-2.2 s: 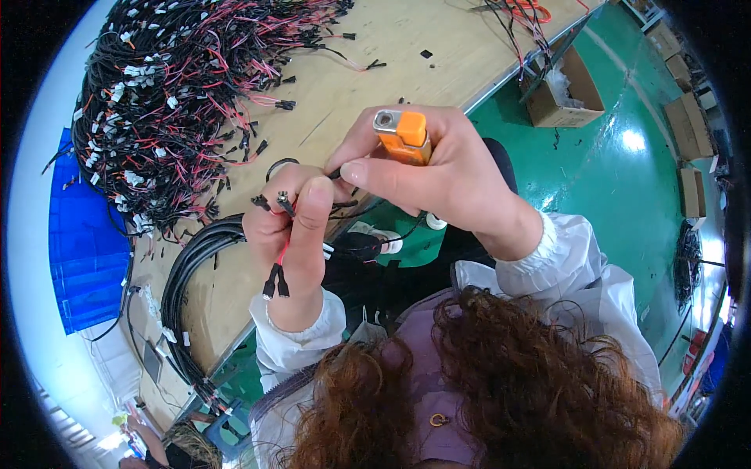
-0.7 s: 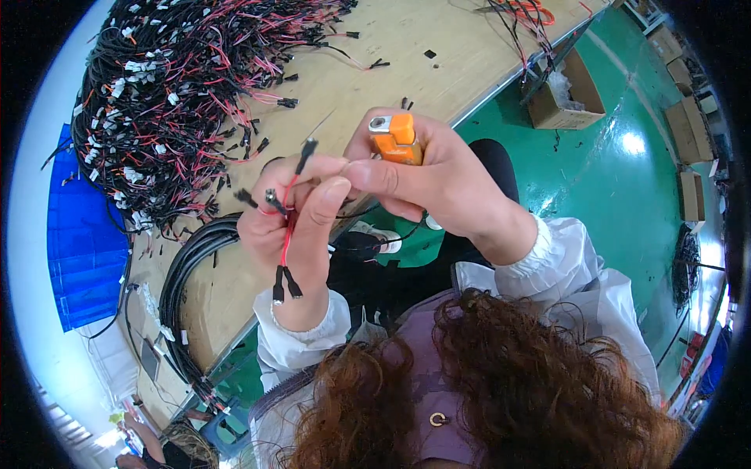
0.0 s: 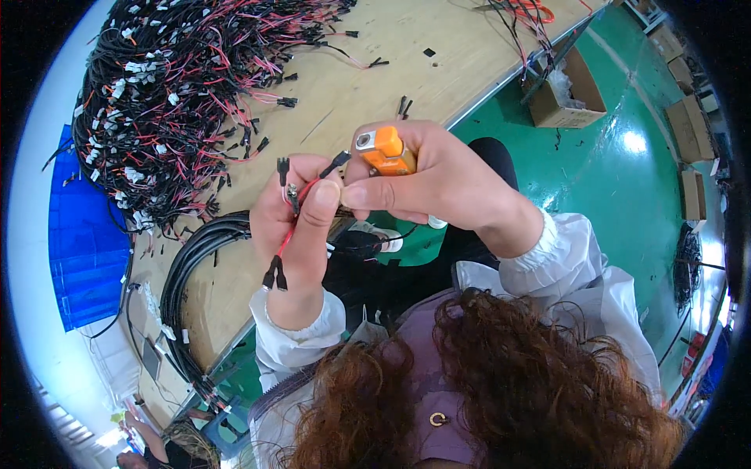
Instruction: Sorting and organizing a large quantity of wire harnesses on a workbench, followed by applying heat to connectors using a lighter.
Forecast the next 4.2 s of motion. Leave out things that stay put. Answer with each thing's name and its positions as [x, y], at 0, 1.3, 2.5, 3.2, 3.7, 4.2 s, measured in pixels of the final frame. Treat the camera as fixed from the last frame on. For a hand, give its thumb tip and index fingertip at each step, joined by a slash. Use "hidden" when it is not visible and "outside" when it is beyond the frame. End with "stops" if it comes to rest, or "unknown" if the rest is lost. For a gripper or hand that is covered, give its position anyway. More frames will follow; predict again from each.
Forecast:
orange lighter: [386, 151] [432, 183] [398, 164] [411, 185] [438, 127] [412, 132]
bundle of black and red wire harnesses: [293, 204] [326, 195] [291, 205] [291, 219] [307, 198] [311, 203]
left hand: [325, 180]/[335, 180] [369, 172]/[369, 158] [318, 175]/[324, 179] [309, 204]/[320, 203] [339, 177]/[336, 164] [360, 179]/[354, 168]
right hand: [351, 196]/[362, 193] [394, 195]/[397, 191] [352, 191]/[377, 197] [382, 210]/[381, 194] [411, 143]/[412, 132] [366, 155]/[374, 162]

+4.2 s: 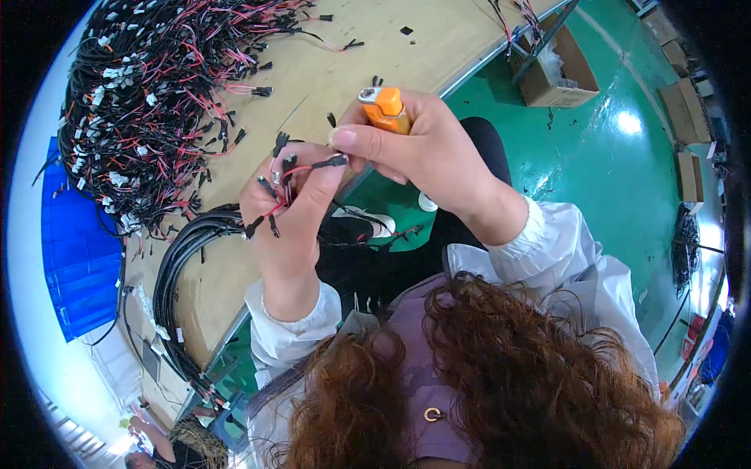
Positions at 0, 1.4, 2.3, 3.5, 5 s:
orange lighter: [386, 110] [388, 112] [404, 120] [410, 118] [410, 166]
bundle of black and red wire harnesses: [283, 192] [287, 214] [306, 199] [339, 171] [327, 208]
left hand: [333, 164]/[328, 152] [258, 148]/[272, 146] [380, 250]/[373, 232] [360, 183]/[363, 200] [372, 192]/[368, 158]
right hand: [337, 137]/[347, 145] [348, 127]/[345, 141] [375, 114]/[377, 128] [385, 109]/[389, 124] [368, 209]/[356, 199]

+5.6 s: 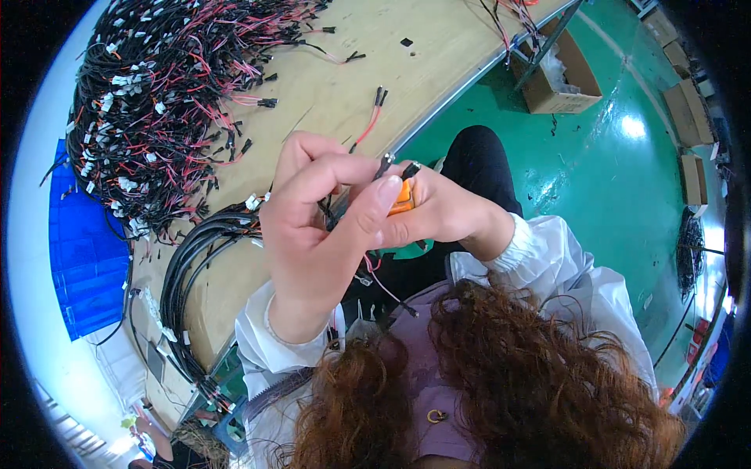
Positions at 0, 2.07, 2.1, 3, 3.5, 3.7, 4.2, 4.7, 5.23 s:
orange lighter: [400, 197] [418, 122] [417, 120] [413, 128] [412, 142] [407, 140] [398, 178] stops
bundle of black and red wire harnesses: [330, 213] [342, 199] [337, 199] [323, 190] [314, 182] [307, 192] [309, 189] stops
left hand: [386, 187]/[376, 175] [352, 203]/[351, 206] [346, 203]/[350, 206] [343, 173]/[345, 171] [334, 172]/[337, 178] [341, 180]/[329, 197] [343, 177]/[338, 177] [350, 175]/[343, 179] [353, 176]/[345, 178]
right hand: [362, 242]/[390, 239] [388, 129]/[386, 152] [387, 126]/[385, 149] [371, 138]/[373, 151] [367, 160]/[361, 157] [365, 157]/[362, 156] [391, 141]/[375, 176] [396, 148]/[375, 169] [393, 147]/[371, 169]

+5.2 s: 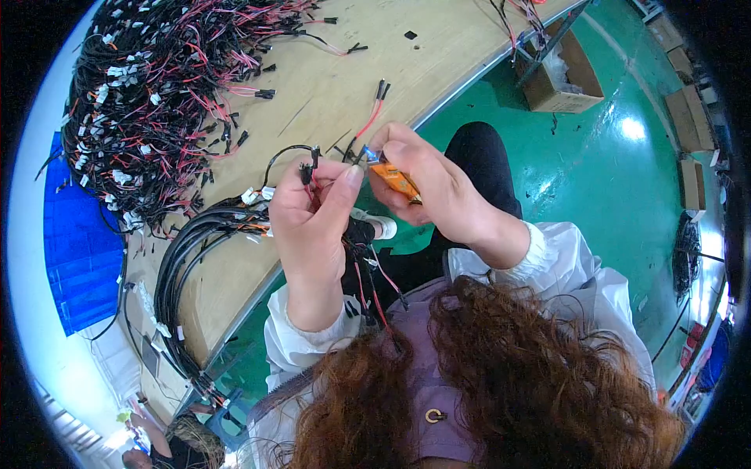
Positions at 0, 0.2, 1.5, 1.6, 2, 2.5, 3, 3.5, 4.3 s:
orange lighter: [394, 177] [395, 174] [396, 177] [394, 178] [395, 177] [395, 178] [393, 178] [396, 169] [408, 140]
right hand: [395, 142]/[371, 164] [395, 140]/[375, 164] [392, 140]/[381, 172] [391, 142]/[380, 174] [392, 141]/[382, 175] [390, 141]/[380, 172] [389, 144]/[377, 172] [384, 136]/[371, 169] [361, 160]/[366, 169]

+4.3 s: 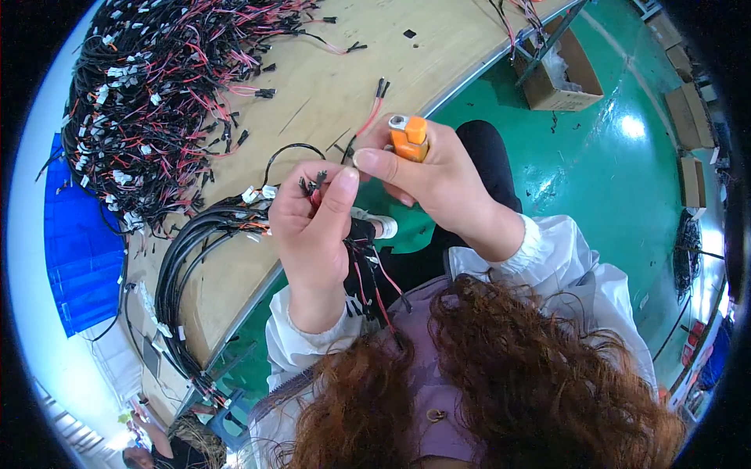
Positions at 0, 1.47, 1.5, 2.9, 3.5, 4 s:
orange lighter: [408, 137] [452, 122] [466, 113] [411, 111] [410, 121] [403, 148]
bundle of black and red wire harnesses: [315, 191] [335, 204] [335, 204] [310, 178] [322, 182] [306, 175]
left hand: [343, 172]/[341, 177] [364, 191]/[372, 196] [364, 187]/[372, 189] [334, 158]/[342, 162] [344, 159]/[349, 164] [323, 150]/[336, 151]
right hand: [362, 157]/[367, 166] [406, 130]/[406, 131] [420, 120]/[418, 121] [358, 138]/[364, 138] [363, 142]/[361, 142] [363, 166]/[369, 173]

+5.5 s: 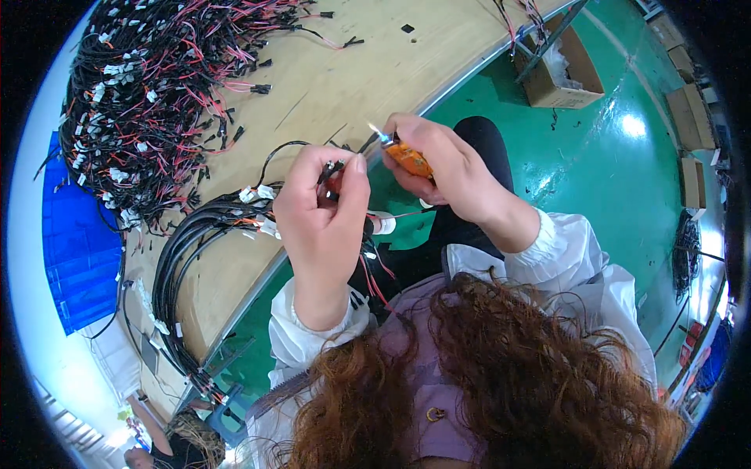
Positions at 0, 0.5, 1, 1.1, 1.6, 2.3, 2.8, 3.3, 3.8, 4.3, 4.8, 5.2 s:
orange lighter: [407, 157] [404, 158] [401, 159] [403, 158] [404, 158] [405, 158] [407, 156] [410, 155] [392, 152] [380, 155] [388, 154] [387, 154]
bundle of black and red wire harnesses: [330, 181] [331, 179] [328, 179] [330, 178] [332, 176] [329, 179] [330, 178] [328, 178] [336, 188] [338, 196] [313, 172] [316, 174]
left hand: [359, 160]/[354, 163] [357, 159]/[353, 164] [357, 159]/[351, 165] [358, 158]/[352, 164] [358, 159]/[353, 169] [358, 160]/[353, 169] [357, 160]/[353, 168] [358, 157]/[354, 166] [356, 165]/[358, 155] [352, 173]/[359, 164] [337, 150]/[336, 150] [342, 153]/[340, 153]
right hand: [407, 123]/[391, 164] [403, 125]/[392, 166] [401, 124]/[400, 165] [402, 124]/[398, 164] [401, 127]/[385, 164] [403, 125]/[389, 165] [402, 124]/[395, 166] [404, 119]/[393, 164] [396, 103]/[422, 189] [399, 100]/[363, 172] [389, 118]/[378, 166] [382, 121]/[376, 167]

